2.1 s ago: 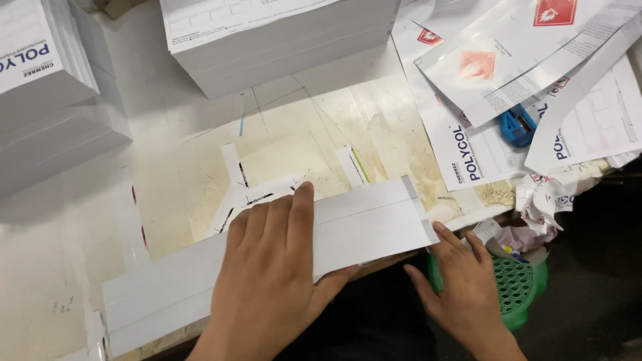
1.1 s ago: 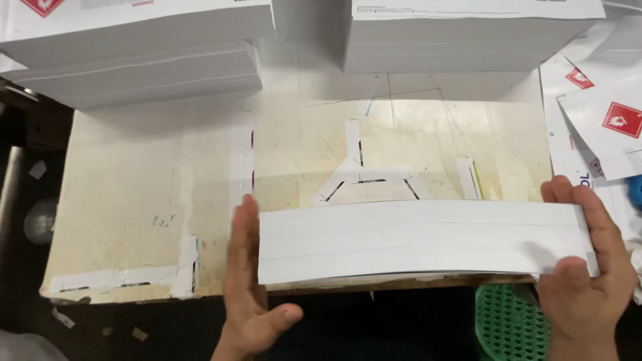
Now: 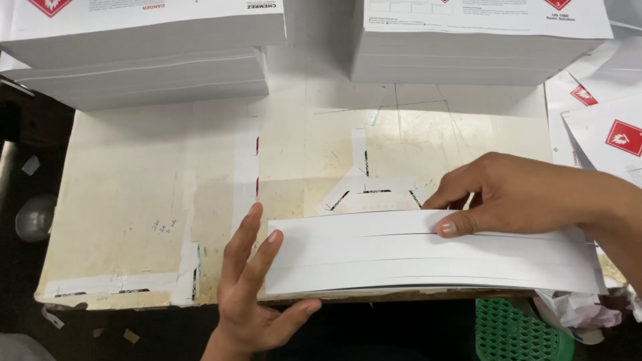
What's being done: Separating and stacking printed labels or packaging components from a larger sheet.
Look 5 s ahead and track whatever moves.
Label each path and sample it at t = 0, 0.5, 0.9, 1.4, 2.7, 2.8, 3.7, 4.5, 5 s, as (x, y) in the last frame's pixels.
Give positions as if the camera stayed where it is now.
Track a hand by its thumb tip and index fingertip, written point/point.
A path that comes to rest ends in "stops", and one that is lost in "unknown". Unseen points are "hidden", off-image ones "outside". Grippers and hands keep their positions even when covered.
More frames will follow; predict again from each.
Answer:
thick stack of printed labels: (433, 253) (416, 208) (402, 204) (424, 230) (444, 254) (437, 248) (418, 182) (430, 190) (418, 209)
thin stack of printed labels: hidden (426, 260) (432, 282) (435, 296) (533, 348) (504, 327) (507, 350) hidden hidden
left hand: (323, 302)/(280, 232) (431, 333)/(406, 234) (437, 320)/(402, 254) (433, 326)/(397, 273) (461, 283)/(393, 223) (456, 278)/(388, 217) (431, 214)/(378, 168) (410, 265)/(431, 187) (312, 269)/(254, 185)
right hand: (433, 231)/(432, 215) (425, 211)/(424, 197) (415, 218)/(428, 179) (439, 244)/(445, 216) outside/(557, 333) (529, 358)/(537, 313) outside/(532, 345) (439, 256)/(466, 161) (538, 237)/(568, 149)

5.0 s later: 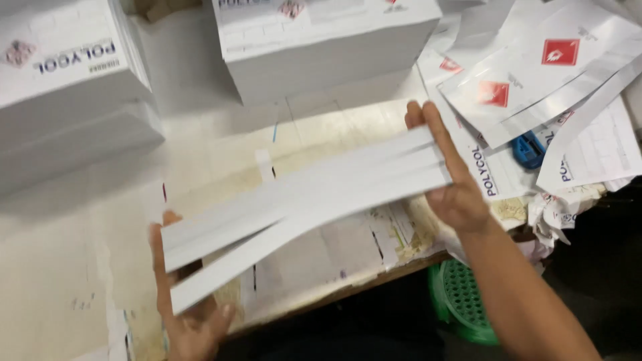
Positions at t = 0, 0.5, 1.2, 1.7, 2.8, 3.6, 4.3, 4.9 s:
thick stack of printed labels: (306, 201) (310, 198) (310, 217) (321, 231) (324, 228) (278, 246) (277, 250) (277, 239)
small folded white paper: hidden hidden hidden hidden (486, 256) (204, 300) (223, 299) (211, 284)
left hand: (215, 290)/(131, 224) (220, 277)/(164, 204) (180, 284)/(161, 233) (225, 310)/(182, 233) (251, 295)/(196, 234) (255, 286)/(195, 237) (254, 286)/(195, 235) (256, 286)/(203, 228)
right hand: (425, 194)/(429, 108) (429, 188)/(432, 115) (464, 237)/(437, 149) (481, 238)/(464, 146) (492, 273)/(493, 241) (219, 306)/(219, 288) (246, 306)/(232, 282) (216, 291)/(204, 270)

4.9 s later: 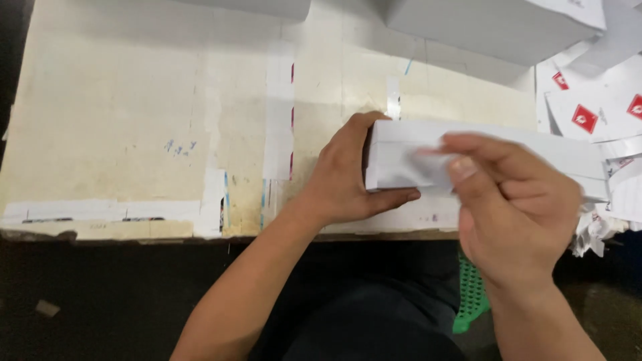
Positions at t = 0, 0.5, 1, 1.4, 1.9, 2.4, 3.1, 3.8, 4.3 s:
small folded white paper: (431, 167) (427, 164) (387, 175) (413, 172) (437, 174) (444, 169) (428, 175) (434, 180) (460, 173)
right hand: (436, 176)/(428, 153) (427, 185)/(409, 164) (405, 194)/(394, 170) (449, 173)/(434, 140) (459, 175)/(453, 153) (452, 176)/(448, 152) (448, 179)/(439, 152) (487, 174)/(480, 151) (488, 189)/(489, 169)

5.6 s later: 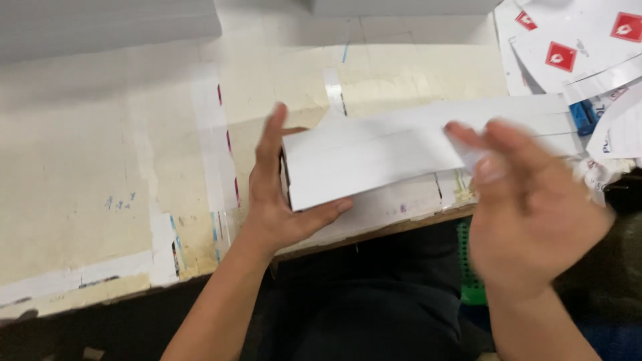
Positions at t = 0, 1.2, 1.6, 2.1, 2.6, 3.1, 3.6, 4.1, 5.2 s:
thick stack of printed labels: (431, 143) (432, 145) (432, 139) (437, 138) (433, 145) (430, 145) (432, 157) (429, 154) (424, 149)
small folded white paper: (467, 152) (399, 177) (469, 160) (452, 160) (437, 162) (440, 160) (444, 171) (442, 165) (524, 149)
left hand: (352, 202)/(283, 117) (369, 196)/(355, 124) (373, 195)/(360, 121) (373, 195)/(361, 118) (371, 201)/(358, 119) (399, 197)/(382, 104) (427, 188)/(394, 127) (427, 182)/(395, 120) (425, 187)/(394, 127)
right hand: (438, 178)/(439, 151) (438, 196)/(425, 168) (466, 175)/(453, 149) (453, 173)/(448, 147) (451, 179)/(446, 148) (450, 173)/(456, 154) (480, 180)/(483, 154) (470, 180)/(475, 153) (495, 175)/(493, 161)

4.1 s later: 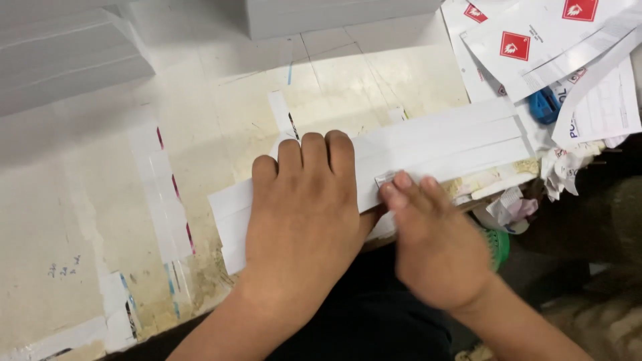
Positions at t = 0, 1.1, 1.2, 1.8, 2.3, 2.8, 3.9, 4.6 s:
small folded white paper: (385, 186) (466, 161) (394, 183) (415, 174) (423, 174) (445, 167) (449, 170) (412, 181)
left hand: (375, 203)/(329, 144) (374, 207)/(329, 150) (376, 208)/(330, 151) (375, 211)/(329, 138) (377, 211)/(340, 129) (380, 213)/(334, 123) (423, 209)/(385, 118) (402, 198)/(369, 150)
right hand: (416, 199)/(417, 169) (440, 192)/(436, 177) (429, 195)/(427, 181) (462, 190)/(464, 167) (472, 189)/(471, 167) (468, 182)/(474, 160) (489, 170)/(493, 150) (458, 191)/(458, 165)

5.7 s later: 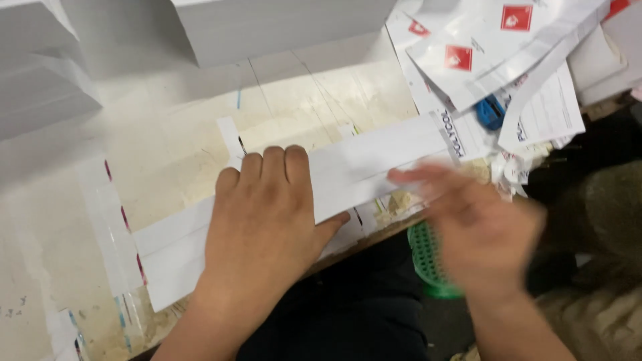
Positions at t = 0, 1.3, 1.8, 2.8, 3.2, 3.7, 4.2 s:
small folded white paper: (409, 187) (418, 173) (398, 180) (456, 165) (398, 183) (409, 184) (444, 178)
left hand: (339, 223)/(296, 177) (342, 224)/(299, 172) (346, 206)/(321, 137) (355, 210)/(335, 164) (378, 217)/(342, 141) (380, 212)/(343, 145) (385, 210)/(349, 142)
right hand: (420, 192)/(417, 173) (397, 204)/(389, 176) (411, 194)/(412, 173) (425, 196)/(420, 173) (436, 186)/(432, 162) (431, 189)/(427, 164) (449, 187)/(439, 166)

